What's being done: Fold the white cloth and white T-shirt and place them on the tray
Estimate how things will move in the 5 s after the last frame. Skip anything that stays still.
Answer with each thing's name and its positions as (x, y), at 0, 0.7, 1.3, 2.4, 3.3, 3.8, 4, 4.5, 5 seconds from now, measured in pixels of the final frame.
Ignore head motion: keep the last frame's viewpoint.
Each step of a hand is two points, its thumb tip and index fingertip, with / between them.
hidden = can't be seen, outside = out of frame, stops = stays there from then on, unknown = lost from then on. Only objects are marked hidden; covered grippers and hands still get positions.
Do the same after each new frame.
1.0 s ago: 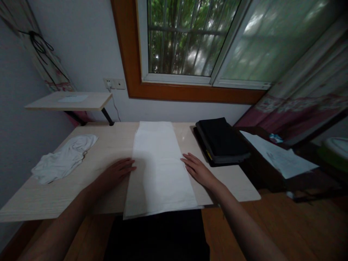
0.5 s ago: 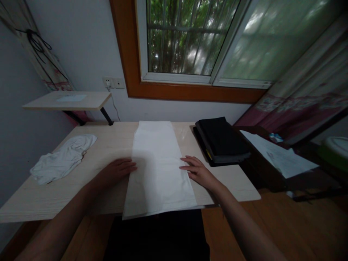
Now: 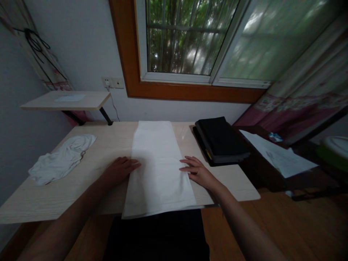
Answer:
white rectangular cloth: (157, 165) (158, 164) (156, 153) (157, 167) (156, 167) (156, 167) (156, 171) (155, 175) (155, 164)
left hand: (129, 169)/(139, 165) (131, 177)/(140, 176) (125, 157)/(129, 156) (136, 165)/(131, 147) (135, 148)/(131, 141) (137, 150)/(134, 140) (136, 151)/(135, 142) (135, 151)/(135, 141) (139, 135)/(135, 129)
right hand: (186, 174)/(181, 171) (188, 177)/(182, 176) (188, 145)/(186, 148) (182, 170)/(176, 163) (177, 148)/(175, 148) (178, 151)/(177, 151) (176, 156)/(178, 158) (177, 154)/(176, 154) (174, 137)/(173, 136)

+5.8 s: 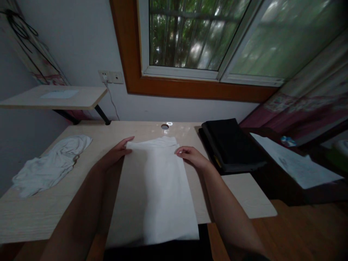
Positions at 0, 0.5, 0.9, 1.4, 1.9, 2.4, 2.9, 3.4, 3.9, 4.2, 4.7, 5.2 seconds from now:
white rectangular cloth: (154, 188) (154, 181) (154, 178) (154, 179) (154, 179) (154, 179) (154, 177) (155, 158) stops
left hand: (131, 150)/(133, 138) (133, 143)/(127, 134) (130, 141)/(125, 132) (149, 154)/(152, 145) (145, 153)/(145, 144) (132, 164)/(137, 156) (131, 174)/(137, 165) (132, 154)/(137, 148) (148, 166)/(150, 155) (141, 173)/(141, 161) unknown
right hand: (178, 155)/(176, 154) (177, 145)/(175, 143) (178, 140)/(176, 136) (165, 148)/(163, 139) (167, 150)/(168, 141) (180, 158)/(177, 150) (179, 168)/(174, 162) (176, 151)/(172, 148) (157, 162)/(158, 151) (167, 170)/(169, 157) (178, 177)/(178, 163) (172, 164)/(172, 152)

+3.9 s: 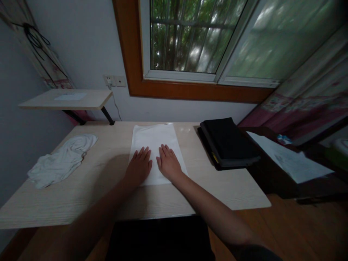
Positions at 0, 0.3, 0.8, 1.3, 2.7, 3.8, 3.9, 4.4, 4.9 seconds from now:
white rectangular cloth: (156, 154) (156, 154) (156, 154) (156, 154) (156, 155) (154, 169) stops
left hand: (151, 161)/(152, 151) (144, 168)/(144, 157) unknown
right hand: (158, 157)/(159, 148) (168, 165)/(169, 153) (178, 171)/(178, 158) (172, 159)/(172, 149) (178, 165)/(176, 163) (168, 160)/(165, 157) (161, 154)/(158, 146) (154, 144)/(156, 136) (169, 142)/(171, 135)

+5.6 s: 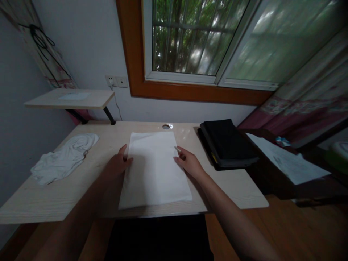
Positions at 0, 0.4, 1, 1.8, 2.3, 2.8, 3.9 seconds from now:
white rectangular cloth: (154, 167) (154, 167) (155, 168) (154, 164) (155, 149) (156, 151) (156, 157)
left hand: (132, 157)/(126, 145) (135, 160)/(129, 145) (138, 158)/(130, 146) (138, 152)/(130, 140) (138, 134)/(131, 118) (136, 161)/(136, 144) (138, 149)/(128, 136)
right hand: (176, 157)/(176, 147) (174, 160)/(175, 148) (174, 161)/(172, 153) (177, 157)/(174, 150) (181, 135)/(178, 130) (183, 159)/(178, 154) (179, 149)/(176, 146)

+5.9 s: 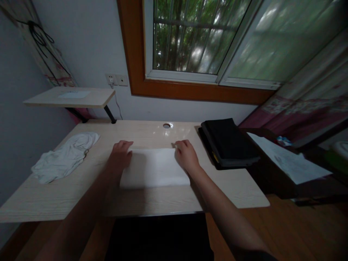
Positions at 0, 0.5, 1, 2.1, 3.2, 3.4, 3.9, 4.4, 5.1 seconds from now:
left hand: (132, 152)/(135, 144) (150, 161)/(151, 151) (139, 159)/(141, 150) (137, 172)/(138, 159) (141, 159)/(141, 152) (135, 158)/(136, 151) (121, 155)/(124, 148) (126, 155)/(127, 148) (130, 158)/(128, 148)
right hand: (179, 149)/(175, 143) (158, 161)/(159, 149) (178, 159)/(178, 147) (177, 173)/(178, 159) (166, 160)/(166, 150) (173, 159)/(173, 149) (186, 153)/(183, 147) (184, 155)/(179, 150) (180, 159)/(177, 151)

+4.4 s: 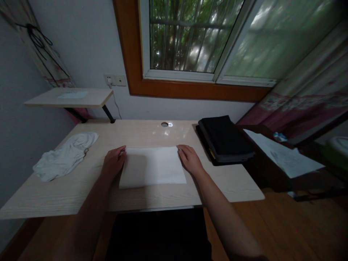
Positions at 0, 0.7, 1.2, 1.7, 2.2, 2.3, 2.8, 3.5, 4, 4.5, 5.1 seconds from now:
left hand: (125, 153)/(125, 147) (129, 156)/(127, 146) (132, 159)/(130, 146) (133, 159)/(130, 146) (133, 157)/(130, 145) (133, 156)/(130, 144) (133, 153)/(129, 145) (134, 155)/(126, 140) (130, 149)/(121, 139) (146, 163)/(150, 153) (135, 156)/(136, 148)
right hand: (181, 152)/(177, 147) (177, 155)/(175, 149) (177, 156)/(175, 147) (178, 157)/(176, 147) (177, 155)/(178, 144) (177, 154)/(179, 142) (174, 153)/(177, 143) (177, 153)/(178, 147) (183, 147)/(185, 142) (169, 160)/(164, 153) (177, 153)/(174, 147)

